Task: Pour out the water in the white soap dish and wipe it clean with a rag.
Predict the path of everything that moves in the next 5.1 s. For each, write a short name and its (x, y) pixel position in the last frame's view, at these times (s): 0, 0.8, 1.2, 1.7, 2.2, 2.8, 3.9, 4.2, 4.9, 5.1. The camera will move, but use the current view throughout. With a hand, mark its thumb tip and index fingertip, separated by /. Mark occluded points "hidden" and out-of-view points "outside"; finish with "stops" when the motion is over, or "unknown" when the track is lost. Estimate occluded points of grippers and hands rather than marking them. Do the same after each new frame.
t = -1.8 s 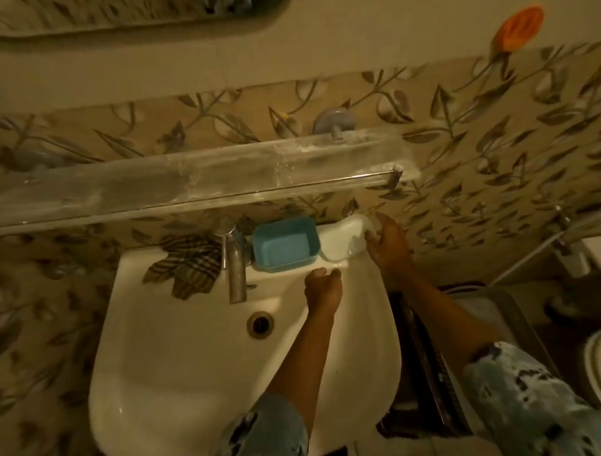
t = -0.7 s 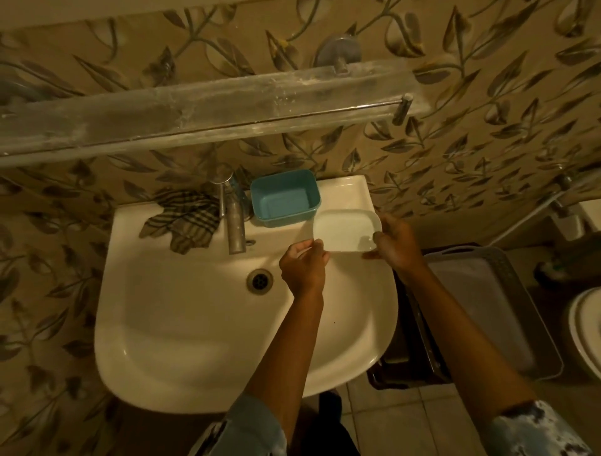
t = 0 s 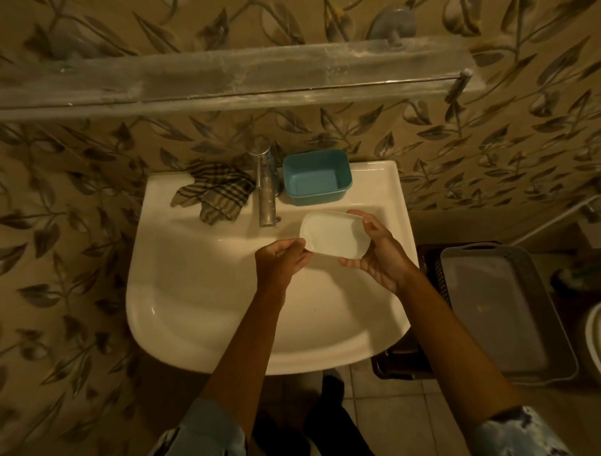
white soap dish: (334, 234) (329, 212) (324, 193) (317, 179) (308, 209) (319, 229) (311, 243) (305, 259) (322, 261) (319, 266)
checkered rag: (216, 190) (216, 190) (216, 190) (216, 190) (216, 190) (216, 190) (223, 223) (277, 248) (298, 248) (311, 263)
left hand: (303, 244)/(300, 242) (255, 267)/(250, 262) (249, 271)/(245, 265) (250, 275)/(246, 269) (252, 279)/(250, 272) (240, 268)/(241, 262) (215, 208)/(217, 201) (278, 255)/(279, 225) (294, 267)/(294, 241) (305, 275)/(302, 256)
right hand: (361, 220)/(346, 216) (352, 195)/(337, 184) (347, 181)/(330, 164) (342, 171)/(321, 152) (322, 206)/(309, 193) (324, 228)/(316, 215) (333, 243)/(303, 227) (321, 253)/(290, 238) (333, 257)/(304, 235) (333, 262)/(304, 238)

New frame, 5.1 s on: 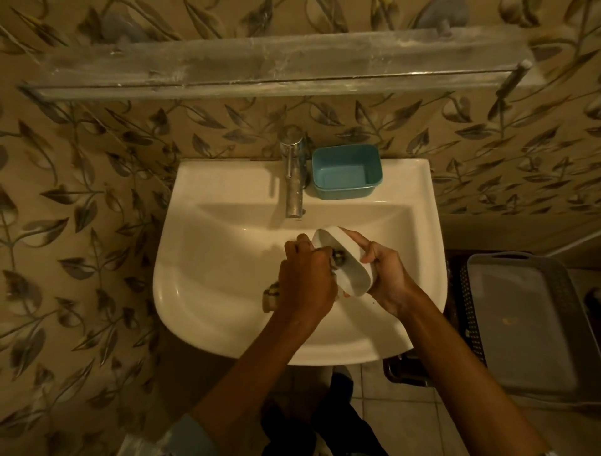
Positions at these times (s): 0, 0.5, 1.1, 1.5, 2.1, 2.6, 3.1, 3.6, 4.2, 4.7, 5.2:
white soap dish: (345, 260) (347, 267) (348, 253) (354, 230) (350, 232) (359, 233) (363, 229) (359, 243) (349, 297) (346, 280) (368, 243)
checkered rag: (335, 258) (343, 272) (357, 281) (348, 295) (347, 287) (366, 278) (348, 267) (363, 309) (324, 283) (354, 316) (360, 321)
left hand: (328, 269)/(327, 249) (331, 277)/(334, 257) (347, 289)/(351, 273) (358, 262)/(364, 261) (345, 287)/(351, 262) (361, 277)/(367, 269) (354, 228)/(362, 237) (367, 280)/(371, 282) (309, 292)/(321, 283) (348, 322)/(359, 310) (391, 281)/(388, 273)
right hand: (359, 258)/(331, 232) (354, 266)/(329, 242) (366, 262)/(341, 231) (371, 248)/(352, 213) (355, 219)/(337, 228) (366, 217)/(347, 219) (358, 243)/(356, 218) (368, 239)/(355, 218) (346, 265)/(325, 277) (353, 257)/(334, 256) (381, 238)/(373, 211)

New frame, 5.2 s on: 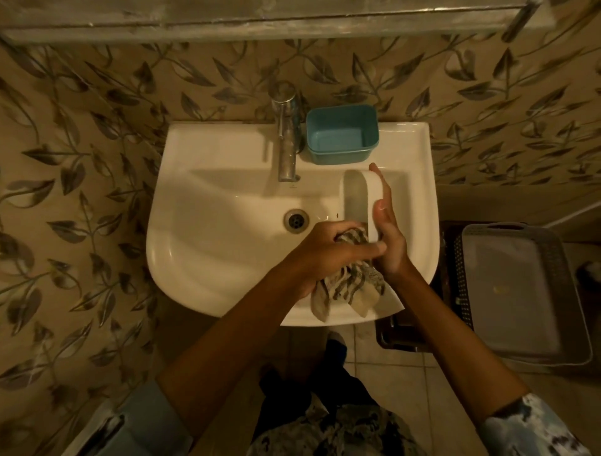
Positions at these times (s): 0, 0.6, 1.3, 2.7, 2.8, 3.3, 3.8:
white soap dish: (361, 206) (364, 201) (345, 183) (371, 218) (374, 213) (378, 216) (393, 216)
checkered rag: (349, 280) (324, 188) (351, 236) (352, 200) (360, 194) (382, 245) (310, 222)
left hand: (382, 241)/(379, 234) (321, 213)/(334, 206) (348, 195)/(365, 202) (346, 174)/(335, 156) (367, 198)/(359, 170) (372, 248)/(403, 237) (292, 212)/(306, 197)
right hand: (373, 200)/(367, 172) (381, 169)/(344, 165) (346, 192)/(336, 178) (380, 200)/(363, 167) (382, 198)/(367, 163) (394, 208)/(387, 173) (404, 197)/(376, 187)

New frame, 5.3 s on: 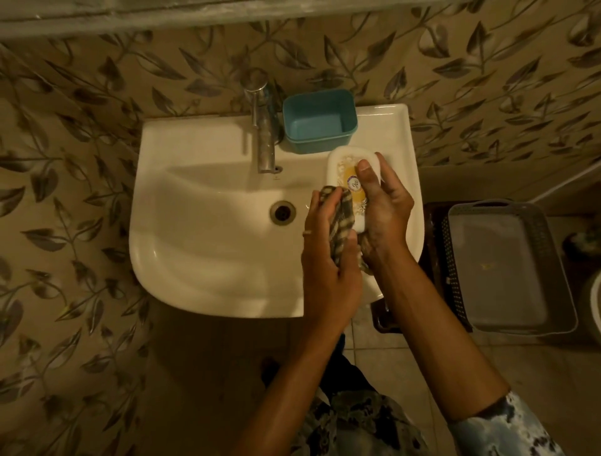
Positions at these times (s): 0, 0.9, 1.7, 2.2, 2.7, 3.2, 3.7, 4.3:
white soap dish: (354, 186) (310, 191) (328, 232) (326, 232) (337, 164) (339, 201) (341, 196) (340, 164)
checkered rag: (339, 218) (288, 228) (276, 232) (295, 280) (326, 237) (295, 232) (304, 247) (314, 234)
left hand: (349, 227)/(336, 187) (288, 198)/(265, 176) (290, 208)/(290, 194) (278, 212)/(280, 197) (304, 186)/(295, 164) (288, 127)/(306, 139) (294, 143)/(312, 155) (309, 144)/(311, 136)
right hand: (357, 169)/(369, 159) (337, 189)/(344, 163) (328, 198)/(329, 193) (324, 202)/(323, 198) (346, 152)/(351, 135) (343, 172)/(337, 139) (347, 165)/(342, 130) (352, 133)/(347, 95)

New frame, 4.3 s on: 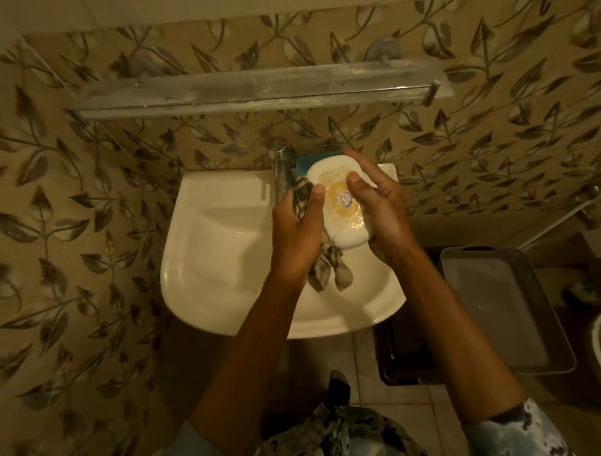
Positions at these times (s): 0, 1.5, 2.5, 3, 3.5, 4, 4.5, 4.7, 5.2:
white soap dish: (341, 200) (343, 211) (355, 223) (357, 221) (358, 218) (381, 211) (342, 186) (295, 168) (228, 112)
checkered rag: (322, 249) (291, 250) (317, 190) (387, 225) (358, 171) (252, 183) (247, 177) (227, 233) (227, 233)
left hand: (319, 184)/(320, 180) (307, 155)/(321, 167) (343, 197)/(337, 167) (406, 264)/(421, 236) (329, 190)/(341, 164) (229, 180)/(227, 177) (237, 196)/(228, 196) (236, 196)/(232, 190) (183, 114)/(175, 82)
right hand: (348, 178)/(345, 154) (342, 184)/(343, 178) (361, 206)/(341, 185) unknown

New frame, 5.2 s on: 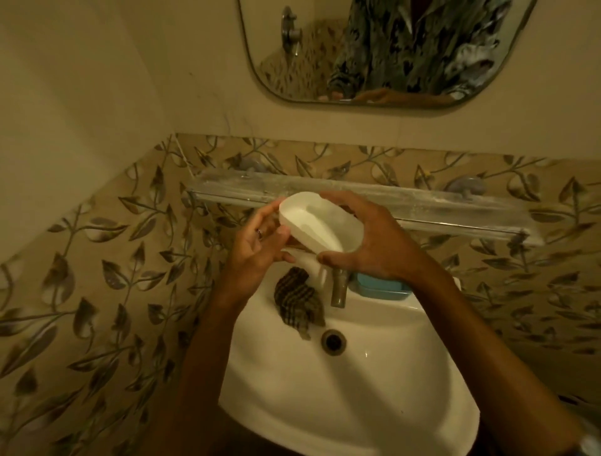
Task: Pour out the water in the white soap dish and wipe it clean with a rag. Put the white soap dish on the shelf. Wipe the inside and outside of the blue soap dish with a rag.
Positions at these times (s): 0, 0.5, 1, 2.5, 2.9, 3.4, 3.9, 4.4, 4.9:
white soap dish: (321, 226) (318, 180) (312, 186) (309, 190) stops
checkered rag: (298, 301) (298, 301) (298, 301) (298, 331) (293, 329) (319, 305) (384, 325) (413, 335) (410, 330)
blue soap dish: (382, 285) (382, 285) (382, 285) (397, 284) (417, 322) (413, 353) (432, 367) (450, 376) (447, 376)
left hand: (286, 225)/(285, 198) (300, 184)/(281, 153) (291, 195)/(285, 185) (286, 314)/(276, 312) (283, 313)/(275, 306) (314, 314)/(305, 286) (387, 329)/(384, 307) (410, 345)/(414, 316) (409, 349)/(407, 311)
right hand: (315, 259)/(320, 193) (326, 207)/(321, 148) (320, 206)/(310, 168) (405, 307)/(403, 297) (439, 323)/(421, 318) (424, 355)/(409, 351) (456, 360)/(449, 379) (468, 372)/(462, 394) (465, 371)/(463, 396)

